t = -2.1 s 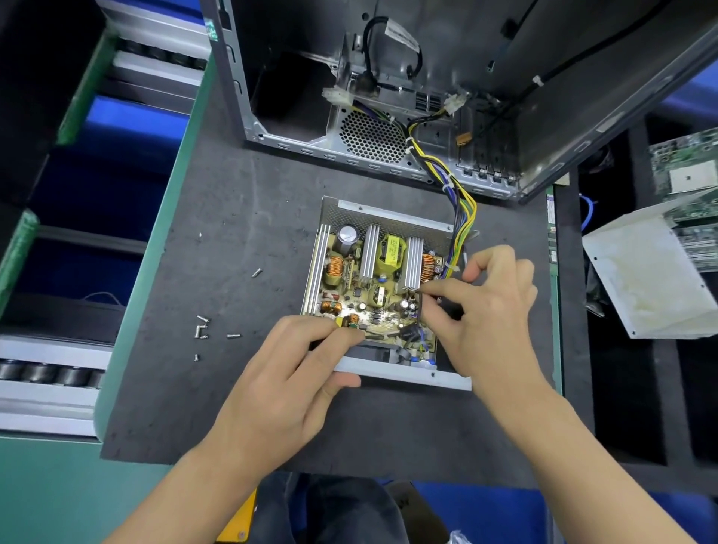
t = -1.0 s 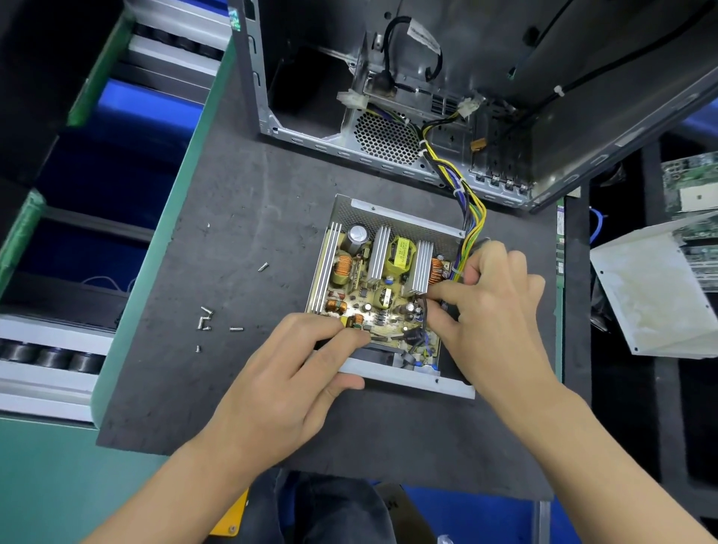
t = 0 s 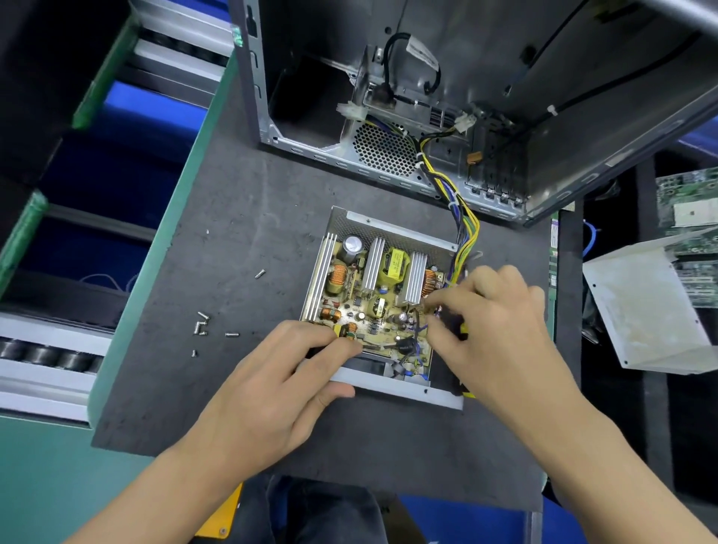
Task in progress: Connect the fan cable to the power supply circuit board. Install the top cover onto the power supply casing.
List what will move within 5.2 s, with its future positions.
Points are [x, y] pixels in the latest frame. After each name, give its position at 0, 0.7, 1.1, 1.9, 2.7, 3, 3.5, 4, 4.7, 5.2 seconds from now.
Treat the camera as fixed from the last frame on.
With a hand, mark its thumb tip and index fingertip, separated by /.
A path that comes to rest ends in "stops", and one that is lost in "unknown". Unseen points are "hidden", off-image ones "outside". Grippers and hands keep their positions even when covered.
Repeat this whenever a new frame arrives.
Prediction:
metal power supply unit: [381, 306] [384, 308] [385, 309] [395, 260] [393, 258] [399, 262] [404, 265] [398, 262] stops
left hand: [346, 370]/[349, 336] [346, 365]/[346, 336] [349, 365]/[354, 336] [318, 292]/[313, 247] [345, 321]/[354, 266] [338, 311]/[350, 267] [340, 303]/[359, 276] [301, 253]/[322, 255] [190, 319]/[186, 325] [197, 304]/[206, 307]
right hand: [434, 318]/[435, 312] [435, 319]/[430, 320] [421, 371]/[426, 317] [386, 346]/[412, 288] [380, 324]/[394, 285] [418, 328]/[451, 288] [255, 340]/[266, 316] [249, 334]/[254, 313] [281, 293]/[260, 264] [352, 373]/[351, 369]

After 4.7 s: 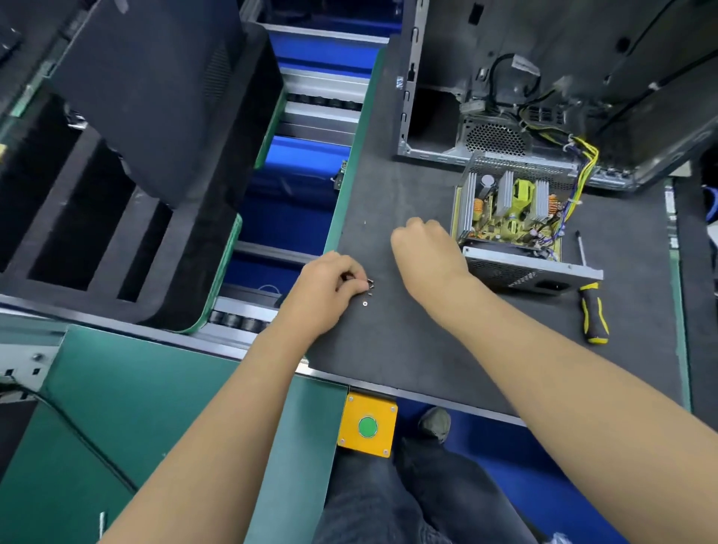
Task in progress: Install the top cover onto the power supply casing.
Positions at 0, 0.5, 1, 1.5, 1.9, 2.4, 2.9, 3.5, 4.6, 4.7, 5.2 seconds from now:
metal power supply unit: [519, 229] [519, 229] [519, 229] [519, 229] [519, 229] [520, 229] [555, 240] [554, 232] [547, 228] stops
yellow and black screwdriver: [590, 292] [590, 292] [590, 292] [590, 292] [590, 292] [589, 292] [628, 299] [637, 296] stops
long silver screw: [391, 293] [391, 293] [391, 293] [391, 293] [391, 293] [391, 293] [391, 293] [533, 322] [586, 182] [587, 179] [602, 168]
long silver screw: [369, 283] hidden hidden hidden [480, 326] stops
left hand: [359, 284]/[360, 286] [364, 273]/[368, 276] [425, 300]/[427, 297] [475, 328]/[475, 326] [467, 290]/[457, 274] [509, 268]/[506, 241] [565, 199]/[565, 205] [562, 186]/[569, 191] [566, 193]/[569, 196] [565, 191]/[570, 195] [562, 190]/[562, 190]
right hand: [424, 261]/[405, 242] [485, 322]/[484, 319] [521, 314]/[518, 299] [530, 313]/[529, 292] [568, 321]/[561, 301] [592, 325]/[599, 309] [642, 328]/[632, 309] [543, 330]/[543, 322] [611, 178]/[596, 176] [610, 176]/[597, 173] [626, 168]/[609, 163]

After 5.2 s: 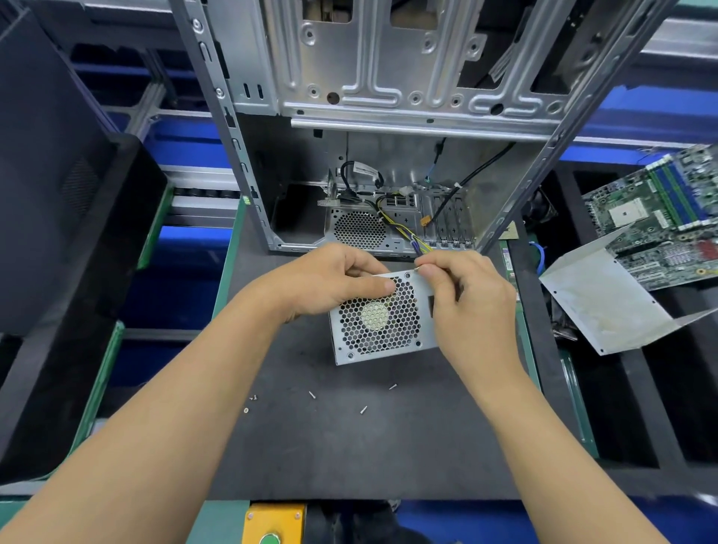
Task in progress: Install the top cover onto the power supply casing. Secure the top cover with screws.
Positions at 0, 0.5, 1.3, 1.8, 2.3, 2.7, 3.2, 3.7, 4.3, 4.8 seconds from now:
yellow and black screwdriver: [477, 364] [477, 364] [477, 364] [477, 364] [477, 364] [477, 364] [477, 364] [530, 322] [518, 272] [491, 262]
left hand: [391, 286]/[395, 283] [390, 290]/[399, 284] [389, 286]/[403, 273] [393, 283]/[407, 273] [400, 278]/[404, 275] [409, 279]/[407, 276] [414, 275]/[409, 272] [411, 279]/[406, 274] stops
right hand: [430, 266]/[417, 264] [431, 269]/[418, 265] [423, 269]/[414, 265] [417, 271]/[413, 265] [416, 270]/[414, 263] [417, 280]/[408, 264] [464, 273]/[452, 253] [534, 338]/[539, 328] [537, 254]/[529, 258] [485, 252]/[489, 256]

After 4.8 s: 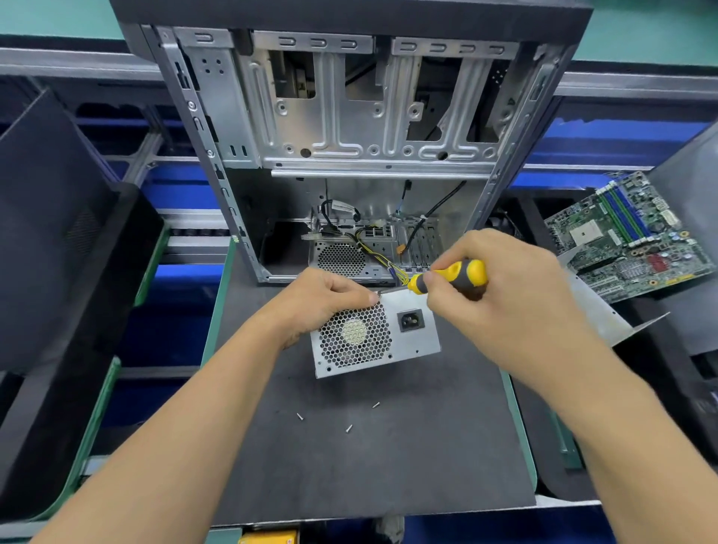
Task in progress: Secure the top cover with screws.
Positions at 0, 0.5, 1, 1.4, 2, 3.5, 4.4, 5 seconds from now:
metal power supply unit: [376, 330] [374, 327] [375, 324] [376, 323] [373, 315] stops
yellow and black screwdriver: [430, 282] [416, 281] [408, 277] [393, 274] [396, 246] [381, 259] [385, 261] [382, 254]
left hand: [380, 300]/[378, 297] [383, 298]/[378, 296] [379, 293]/[376, 292] [368, 304]/[370, 299] [368, 289]/[366, 295] [379, 291]/[365, 303] stops
right hand: [428, 274]/[434, 277] [412, 270]/[416, 266] [411, 261]/[416, 256] [383, 250]/[412, 244] [420, 236]/[400, 220] [396, 238]/[394, 237] [384, 234]/[408, 235] [412, 237]/[393, 230]

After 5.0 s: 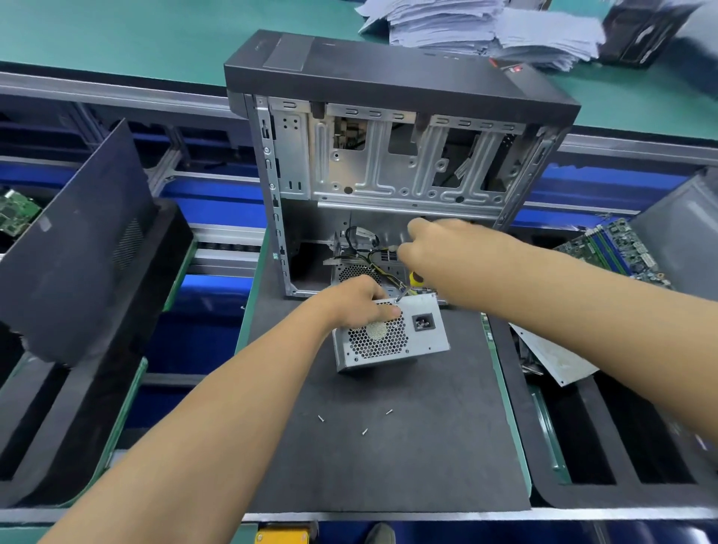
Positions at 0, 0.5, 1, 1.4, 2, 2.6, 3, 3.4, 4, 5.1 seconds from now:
yellow and black screwdriver: [416, 277] [416, 274] [421, 286] [415, 282] [420, 282] [411, 274] [411, 269] [411, 267] [407, 267] [400, 263]
right hand: [437, 265]/[420, 258] [431, 263]/[428, 262] [422, 272]/[442, 273] [418, 264]/[424, 262] [424, 291]/[426, 268] [428, 262]/[429, 265] [423, 261]/[421, 249] [413, 267]/[417, 256] [408, 256]/[413, 251] [403, 252]/[393, 251]

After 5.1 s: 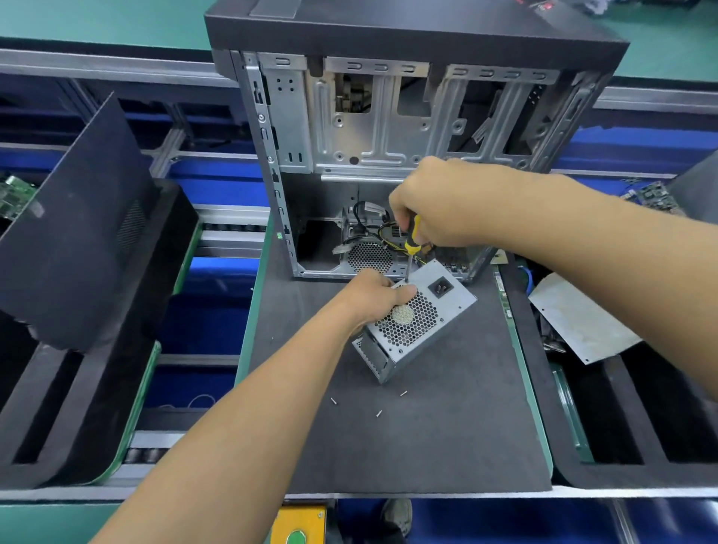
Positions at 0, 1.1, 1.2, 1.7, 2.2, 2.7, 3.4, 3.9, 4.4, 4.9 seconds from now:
yellow and black screwdriver: [413, 240] [508, 284] [508, 293] [484, 287] [371, 370] [380, 296] [355, 287] [347, 285] [343, 303] [346, 295]
long silver screw: [379, 414] hidden hidden [364, 354] hidden hidden [361, 310] [362, 308] hidden hidden
left hand: [414, 286]/[396, 301] [383, 417]/[378, 410] [374, 417]/[373, 412] [346, 352]/[355, 347] [379, 362]/[393, 360] [356, 323]/[351, 317] [365, 316]/[370, 308] [365, 313]/[370, 305] [365, 314]/[376, 313] [366, 308]/[376, 311]
right hand: [415, 227]/[405, 226] [524, 299]/[524, 302] [524, 307]/[523, 308] [515, 290]/[473, 322] [406, 359]/[411, 358] [400, 314]/[405, 313] [368, 303]/[381, 300] [368, 299]/[378, 297] [375, 307]/[378, 299] [367, 304]/[379, 294]

